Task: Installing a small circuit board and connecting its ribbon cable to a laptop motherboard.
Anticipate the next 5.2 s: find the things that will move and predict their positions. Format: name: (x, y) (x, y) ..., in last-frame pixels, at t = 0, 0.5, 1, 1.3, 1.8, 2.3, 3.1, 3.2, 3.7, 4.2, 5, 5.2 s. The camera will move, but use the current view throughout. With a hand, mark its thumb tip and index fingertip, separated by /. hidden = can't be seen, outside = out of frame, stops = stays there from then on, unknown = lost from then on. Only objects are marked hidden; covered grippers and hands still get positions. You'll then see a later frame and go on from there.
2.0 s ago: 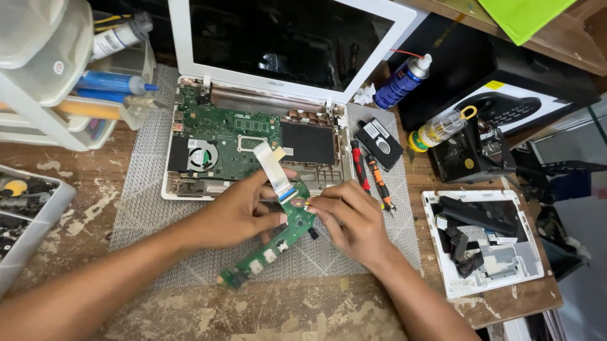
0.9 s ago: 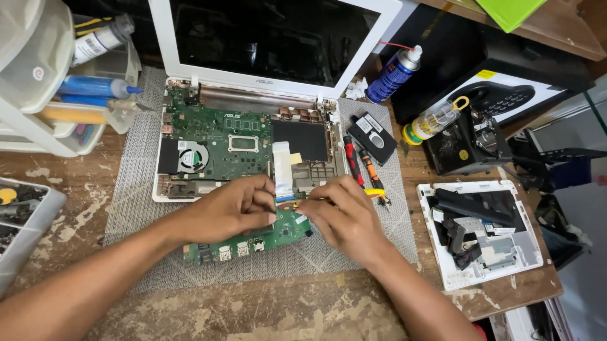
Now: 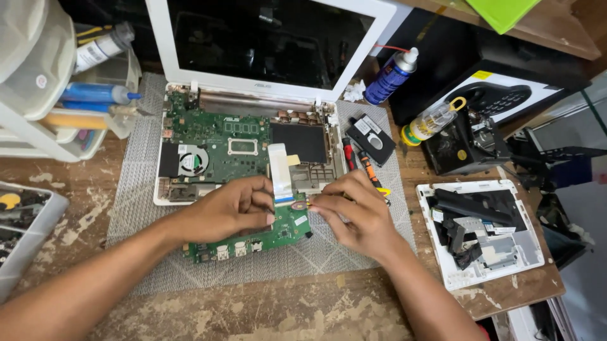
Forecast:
small green circuit board with white ribbon cable: (260, 237) (262, 234) (268, 228) (271, 231) (263, 231) stops
small yellow-handled brush: (324, 202) (330, 198) (322, 211) (319, 210) (317, 203) (317, 204) (313, 210) (305, 213) (309, 212) (312, 209) (306, 215) (314, 212)
left hand: (269, 220)/(281, 206) (270, 218)/(283, 203) (270, 206)/(279, 185) (269, 215)/(279, 190) (272, 219)/(280, 190) (274, 212)/(283, 205) (271, 214)/(282, 206) (276, 213)/(287, 205) (275, 215)/(286, 206) (270, 216)/(280, 208) (273, 215)/(285, 206) (275, 214)/(286, 205)
right hand: (316, 205)/(312, 208) (319, 200)/(317, 201) (310, 209)/(306, 211) (309, 210)/(304, 213) (316, 210)/(306, 214) (315, 210)/(306, 215) (309, 215)/(301, 218) (302, 219)/(295, 222) (306, 219)/(297, 222) (308, 215)/(301, 217) (303, 222)/(294, 223) (312, 218)/(304, 219)

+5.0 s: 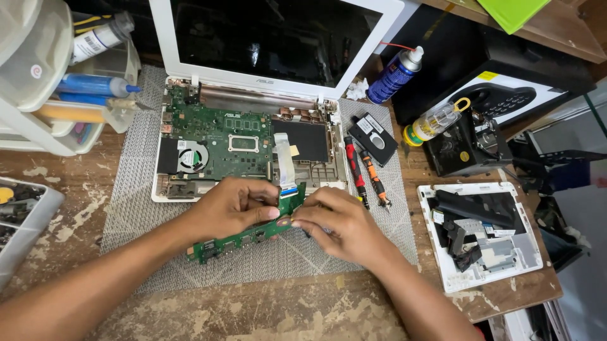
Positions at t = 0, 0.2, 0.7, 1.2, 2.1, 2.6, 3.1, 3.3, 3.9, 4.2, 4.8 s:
small yellow-handled brush: (306, 214) (314, 211) (309, 213) (306, 212) (307, 223) (316, 211) (313, 214) (319, 210) (314, 207) (314, 210) (322, 202)
left hand: (273, 213)/(284, 205) (274, 213)/(286, 204) (271, 213)/(284, 203) (273, 213)/(284, 204) (270, 210)/(283, 199) (269, 206)/(280, 194) (265, 204)/(277, 193) (266, 205)/(278, 194) (268, 208)/(280, 198) (268, 208)/(280, 197) (272, 210)/(284, 196)
right hand: (303, 221)/(294, 222) (312, 217)/(304, 218) (304, 220)/(294, 219) (303, 215)/(295, 217) (302, 232)/(296, 236) (310, 219)/(306, 223) (305, 220)/(300, 224) (310, 219)/(304, 222) (306, 214)/(302, 217) (308, 218)/(301, 220) (313, 211)/(309, 212)

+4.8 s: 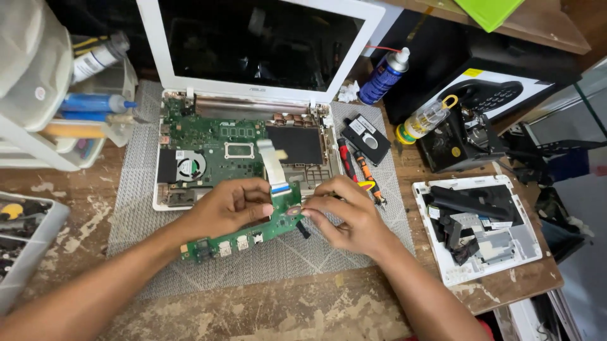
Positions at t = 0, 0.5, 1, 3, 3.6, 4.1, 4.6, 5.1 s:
small green circuit board with white ribbon cable: (256, 230) (255, 227) (254, 230) (256, 216) (252, 217) (279, 197) (284, 205) (284, 202)
small yellow-handled brush: (316, 203) (307, 209) (305, 205) (325, 220) (325, 220) (325, 220) (322, 202) (330, 206)
left hand: (268, 212)/(280, 198) (265, 209)/(271, 194) (262, 210)/(269, 197) (265, 205)/(258, 180) (269, 205)/(259, 175) (290, 190)/(281, 151) (294, 201)/(283, 157) (288, 211)/(276, 172)
right hand: (307, 212)/(303, 212) (297, 217)/(290, 216) (299, 213)/(292, 213) unknown

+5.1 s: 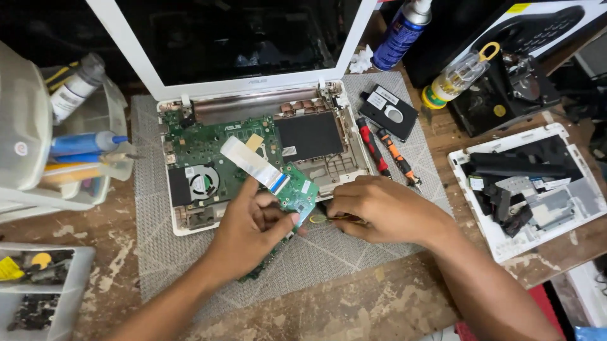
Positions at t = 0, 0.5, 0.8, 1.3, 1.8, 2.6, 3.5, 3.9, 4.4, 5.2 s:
small green circuit board with white ribbon cable: (288, 218) (279, 227) (275, 228) (276, 227) (276, 227) (275, 224) (273, 222) (278, 227) (277, 225) (272, 223)
small yellow-handled brush: (340, 217) (327, 215) (320, 217) (324, 204) (305, 221) (306, 217) (312, 219) (315, 213) (310, 220) (322, 210)
left hand: (294, 228)/(275, 184) (284, 226)/(272, 189) (286, 226)/(278, 190) (277, 229)/(273, 200) (271, 228)/(271, 202) (264, 229)/(265, 195) (267, 224)/(266, 187) (273, 237)/(277, 192) (268, 229)/(266, 208) (265, 231)/(266, 194)
right hand: (339, 225)/(332, 222) (325, 221)/(321, 224) (320, 222)/(315, 225) (323, 207)/(313, 207) (308, 224)/(300, 226) (305, 220)/(298, 224) (310, 223)/(300, 222) (311, 215)/(304, 214) (303, 223)/(297, 224) (316, 216)/(312, 216)

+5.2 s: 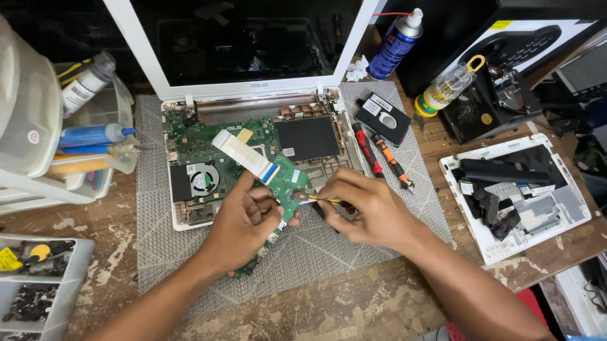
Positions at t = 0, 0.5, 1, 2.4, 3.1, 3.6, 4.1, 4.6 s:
left hand: (272, 220)/(274, 185) (271, 220)/(274, 181) (270, 217)/(272, 183) (272, 219)/(275, 190) (273, 216)/(274, 178) (277, 223)/(282, 187) (276, 218)/(278, 202) (278, 219)/(282, 200)

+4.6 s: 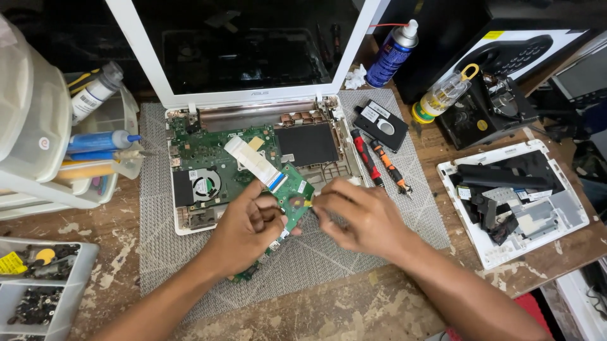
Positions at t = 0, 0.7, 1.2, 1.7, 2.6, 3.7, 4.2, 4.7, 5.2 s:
left hand: (278, 224)/(282, 205) (274, 224)/(277, 202) (267, 217)/(272, 191) (273, 225)/(281, 201) (273, 219)/(279, 196) (282, 214)/(282, 197) (282, 216)/(285, 194) (277, 222)/(283, 205) (275, 220)/(280, 208)
right hand: (320, 210)/(318, 211) (320, 208)/(318, 207) (321, 218)/(318, 216) (317, 219)/(311, 218) (326, 201)/(324, 200) (324, 207)/(322, 208) (324, 211)/(319, 210) stops

